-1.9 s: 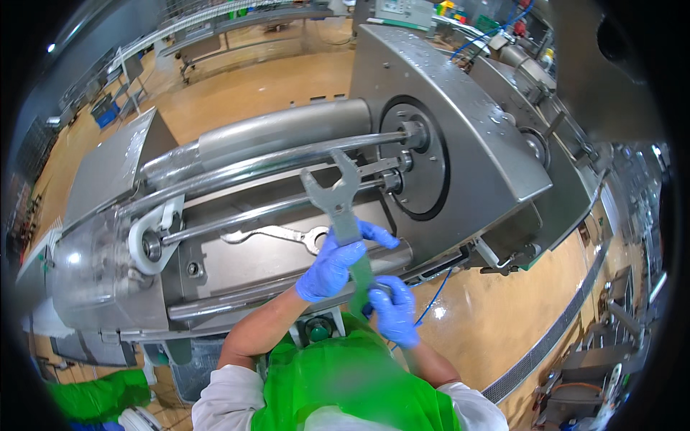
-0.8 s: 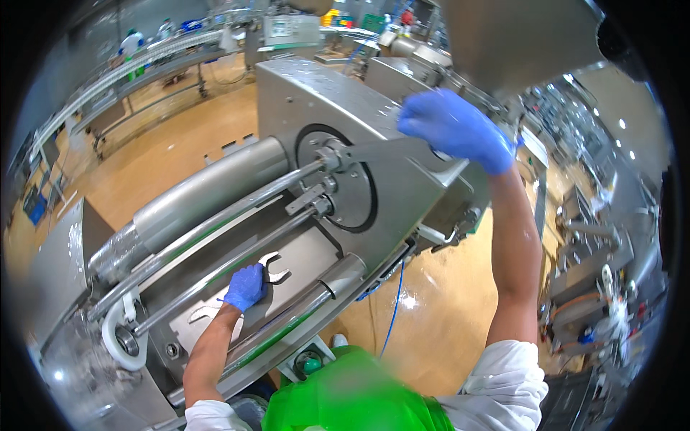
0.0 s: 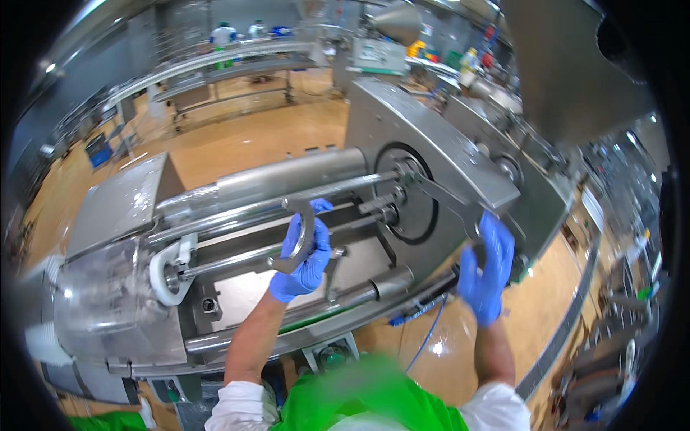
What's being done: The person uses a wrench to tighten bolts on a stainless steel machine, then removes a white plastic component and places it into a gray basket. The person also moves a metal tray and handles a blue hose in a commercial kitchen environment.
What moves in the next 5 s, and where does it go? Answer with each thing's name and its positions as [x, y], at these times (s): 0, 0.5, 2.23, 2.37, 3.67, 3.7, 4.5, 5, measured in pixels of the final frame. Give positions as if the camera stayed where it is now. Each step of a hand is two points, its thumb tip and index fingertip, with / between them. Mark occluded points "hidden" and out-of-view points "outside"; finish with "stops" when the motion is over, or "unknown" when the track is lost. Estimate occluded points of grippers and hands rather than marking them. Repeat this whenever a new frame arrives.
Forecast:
large steel double open-end wrench: [313, 248] [449, 219] [435, 150] [443, 144] [520, 212] [518, 211] hidden hidden
left hand: [327, 247]/[320, 207] [402, 183]/[390, 123] [519, 217]/[512, 191] [500, 211]/[497, 187] [521, 191]/[523, 172] [516, 195]/[517, 178] [163, 391]/[161, 387] [157, 375]/[155, 372]
right hand: [463, 247]/[480, 212] [524, 329]/[502, 300] [503, 153]/[507, 149] [513, 112]/[503, 132] [555, 243]/[537, 218] [552, 242]/[536, 219] [359, 332]/[371, 315] [361, 333]/[382, 320]

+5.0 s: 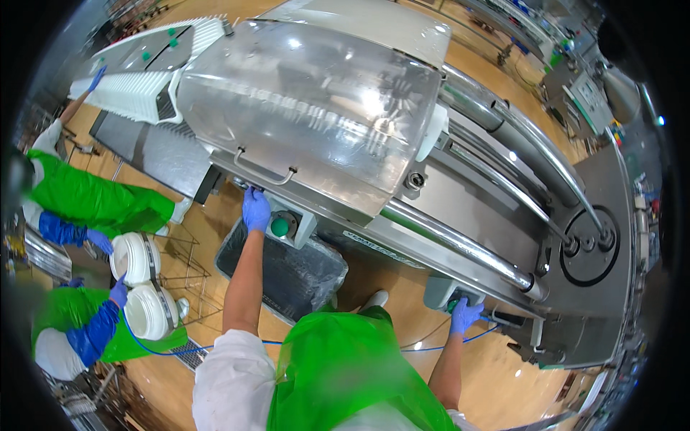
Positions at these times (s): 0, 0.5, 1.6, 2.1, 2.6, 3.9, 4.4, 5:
smaller steel double open-end wrench: hidden hidden hidden hidden hidden [580, 300] [569, 276] [572, 272]
large steel double open-end wrench: hidden hidden hidden hidden hidden [630, 275] [629, 275] [610, 291]
left hand: [257, 191]/[255, 186] [242, 187]/[240, 178] [258, 185]/[244, 177] [266, 205]/[251, 184] [327, 224]/[323, 208] [562, 360]/[568, 349] [554, 327]/[564, 320] [566, 317]/[582, 303]
right hand: [464, 298]/[482, 302] [463, 301]/[482, 306] [459, 296]/[474, 302] [458, 298]/[474, 306] [514, 306]/[518, 308] [615, 364]/[604, 360] [614, 367]/[603, 363] [614, 388]/[601, 385]

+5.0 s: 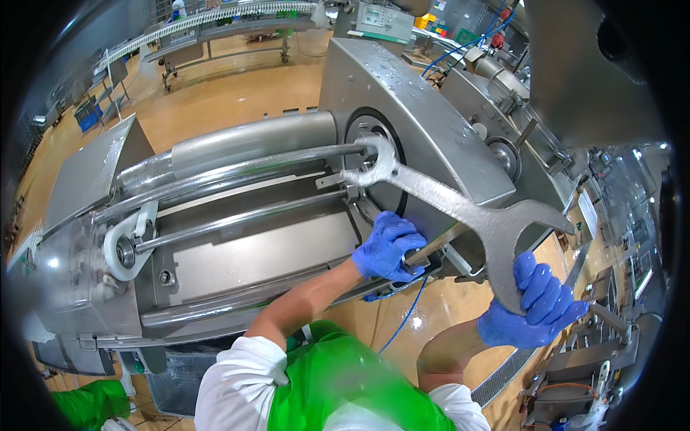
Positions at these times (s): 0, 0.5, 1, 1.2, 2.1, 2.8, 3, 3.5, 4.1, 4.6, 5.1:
smaller steel double open-end wrench: [374, 219] [377, 220] [379, 220] [380, 217] [380, 218] [373, 212] [370, 216] [424, 295] [289, 335] [240, 287] [228, 287]
large steel double open-end wrench: [440, 196] [390, 242] [367, 251] [366, 247] [367, 239] [423, 331] [498, 353] [453, 373] [320, 316] [267, 267] [249, 271]
left hand: [421, 265]/[422, 237] [427, 273]/[419, 246] [423, 275]/[416, 244] [427, 273]/[420, 244] [431, 244]/[421, 217] [419, 239]/[404, 205] [417, 245]/[409, 216] [456, 344]/[474, 322] [333, 356]/[334, 325] [289, 341]/[283, 297] [186, 283]/[176, 270]
right hand: [584, 303]/[545, 322] [465, 381]/[440, 357] [367, 354]/[383, 350] [370, 342]/[383, 342] [391, 318]/[389, 323] [548, 395]/[522, 407] [572, 423]/[548, 430] [542, 399]/[521, 411] [415, 336]/[403, 354] [337, 296]/[329, 295] [285, 325]/[296, 299]

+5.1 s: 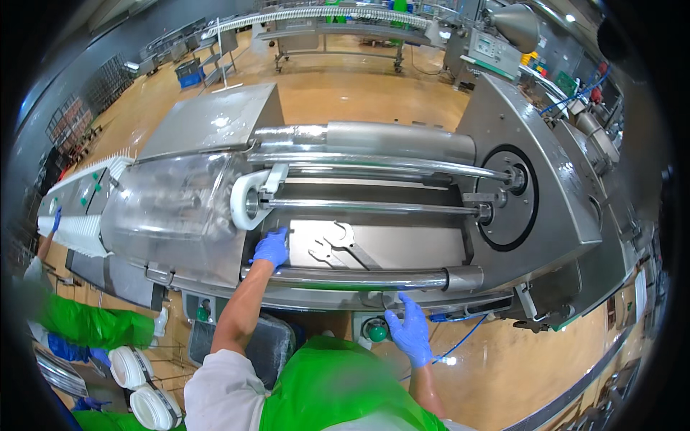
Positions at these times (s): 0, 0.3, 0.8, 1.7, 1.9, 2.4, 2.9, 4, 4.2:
shiny steel hex nut fitting: [274, 234] [286, 244] [267, 201] [298, 226] [253, 176] [298, 149] [249, 154] [234, 155] [221, 157]
left hand: [290, 252]/[282, 236] [296, 248]/[279, 244] [247, 191]/[247, 192] [290, 211]/[295, 211] [243, 169]/[249, 165] [292, 143]/[304, 142] [238, 152]/[240, 142] [224, 141]/[232, 148] [210, 142]/[222, 148]
right hand: [388, 314]/[404, 293] [391, 308]/[393, 292] [350, 268]/[354, 254] [345, 256]/[354, 230] [342, 254]/[350, 233] [345, 253]/[351, 236] [341, 253]/[347, 239] [334, 253]/[338, 243] [329, 250]/[332, 242]

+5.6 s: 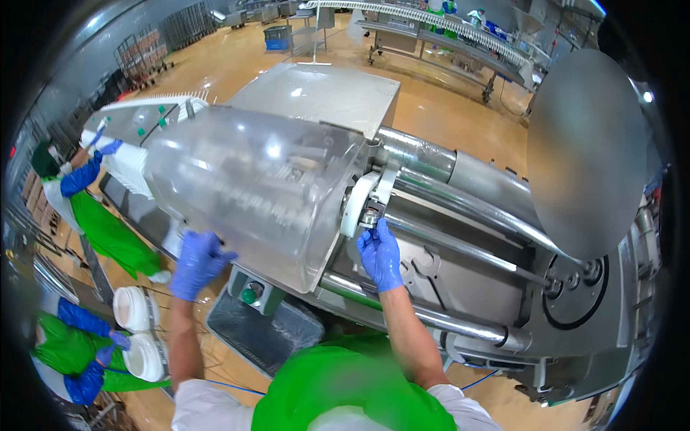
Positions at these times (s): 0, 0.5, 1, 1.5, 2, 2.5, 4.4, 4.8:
shiny steel hex nut fitting: [370, 219] [381, 224] [393, 229] [356, 257] [299, 299] [319, 305] [326, 280] [302, 284]
clear hinged machine cover with handle: [253, 189] [351, 49] [380, 42] [294, 54] stops
left hand: [232, 255]/[216, 249] outside/[233, 3] outside [261, 140]/[264, 141] [267, 269]/[268, 279] [309, 296]/[326, 288] [300, 265]/[347, 250] [292, 277]/[312, 266]
right hand: [383, 218]/[374, 218] [387, 212]/[380, 205] [399, 226]/[389, 223] [357, 261]/[355, 245] [302, 303]/[295, 288] [317, 310]/[307, 293] [346, 332]/[347, 327] [351, 249]/[350, 215]

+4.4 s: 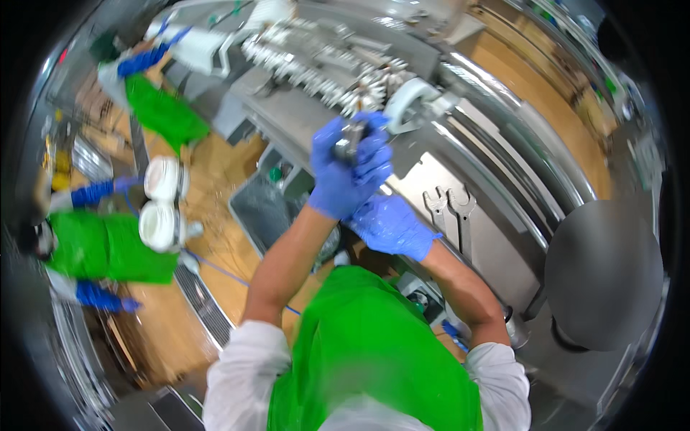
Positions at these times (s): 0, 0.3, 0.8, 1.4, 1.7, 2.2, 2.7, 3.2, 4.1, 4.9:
shiny steel hex nut fitting: [349, 142] [328, 158] [328, 167] [358, 146] [393, 138] [414, 131] hidden hidden hidden [403, 107]
left hand: [327, 117]/[380, 119] [320, 146]/[344, 145] [318, 152]/[340, 162] [351, 140]/[363, 140] [389, 148]/[393, 122] [398, 154]/[400, 115] [300, 133]/[309, 124] [300, 145]/[314, 128] [290, 147]/[303, 132] [395, 78]/[389, 74]
right hand: [355, 226]/[358, 222] [390, 147]/[401, 116] [389, 109]/[385, 100] [388, 124]/[392, 109] [393, 153]/[388, 147] [415, 140]/[408, 134] [424, 136]/[427, 129] [424, 145]/[437, 137] [422, 169]/[437, 160] [394, 110]/[401, 112]

